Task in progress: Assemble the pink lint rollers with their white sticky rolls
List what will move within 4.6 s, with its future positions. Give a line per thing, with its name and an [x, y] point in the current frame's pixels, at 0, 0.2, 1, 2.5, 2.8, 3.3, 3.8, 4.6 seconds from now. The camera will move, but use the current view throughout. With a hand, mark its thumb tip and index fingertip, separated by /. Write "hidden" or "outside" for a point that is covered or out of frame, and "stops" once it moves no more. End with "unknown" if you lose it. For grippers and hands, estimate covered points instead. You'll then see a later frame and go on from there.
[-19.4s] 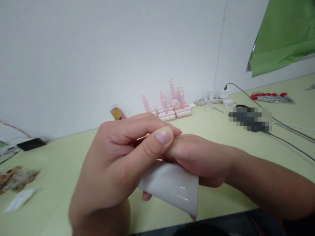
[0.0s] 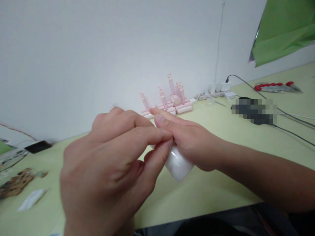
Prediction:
white sticky roll: [176, 161] [175, 159] [174, 141] [174, 109] [174, 107] [168, 100] [166, 98] [158, 107]
pink round end cap: hidden hidden hidden [151, 112] [148, 104] [139, 95] [137, 94] hidden
left hand: [168, 146]/[173, 144] [167, 143]/[170, 145] [153, 117]/[150, 117] [154, 116]/[151, 117] [146, 102]/[139, 106] [143, 101]/[125, 123] [143, 102]/[127, 120] [146, 100]/[147, 86]
right hand: [152, 112]/[147, 109] [151, 112]/[149, 107] [160, 112]/[153, 95] [170, 89]/[173, 93] [174, 82]/[173, 90] [176, 86]/[173, 89] [176, 92]/[172, 93] [162, 102]/[157, 110]

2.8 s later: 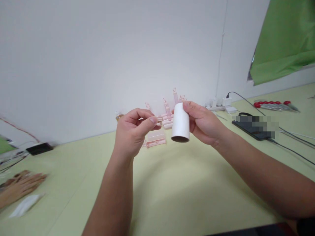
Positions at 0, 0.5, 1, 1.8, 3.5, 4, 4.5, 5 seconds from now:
white sticky roll: [181, 123] [176, 117] [175, 116] [167, 122] [179, 135] [173, 126] [167, 131] [167, 138]
pink lint roller frame: [156, 140] [156, 140] [156, 140] [156, 140] [150, 131] [154, 136] [155, 136] [157, 145]
pink round end cap: [159, 120] [155, 114] [153, 113] hidden hidden hidden hidden hidden
left hand: [158, 119]/[152, 121] [158, 120]/[141, 136] [158, 120]/[143, 133] [158, 116]/[158, 104] [156, 117]/[157, 111] [150, 109]/[162, 111] [151, 112]/[158, 113] [162, 122]/[163, 116]
right hand: [182, 103]/[180, 108] [184, 106]/[180, 108] [184, 111]/[179, 110] [170, 118]/[165, 124] [179, 127]/[167, 118] [171, 123]/[170, 110] [160, 143]/[166, 109] [165, 151]/[160, 117]

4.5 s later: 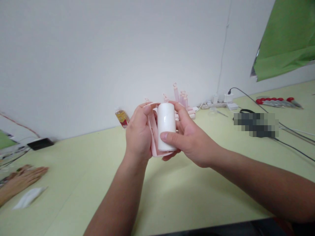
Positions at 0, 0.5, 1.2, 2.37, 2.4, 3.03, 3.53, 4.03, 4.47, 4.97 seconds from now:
white sticky roll: [167, 127] [167, 133] [165, 135] [160, 142] [160, 142] [176, 126] [172, 126] [171, 127] [179, 120] [182, 121]
pink lint roller frame: [154, 132] [156, 140] [156, 142] [150, 150] [150, 150] [162, 118] [157, 116] [156, 116] [165, 120] [172, 118]
left hand: [151, 106]/[158, 108] [161, 116]/[162, 111] [161, 114]/[161, 118] [155, 111]/[156, 119] [155, 110]/[155, 118] [167, 120]/[165, 94] [163, 117]/[159, 94] [161, 116]/[159, 95] [173, 124]/[172, 95] [177, 131]/[176, 95]
right hand: [159, 138]/[166, 104] [164, 147]/[159, 112] [163, 147]/[156, 117] [158, 158]/[151, 122] [157, 158]/[152, 121] [171, 120]/[173, 101] [167, 122]/[168, 100] [165, 125]/[167, 103] [172, 113]/[174, 104] [178, 114]/[180, 98]

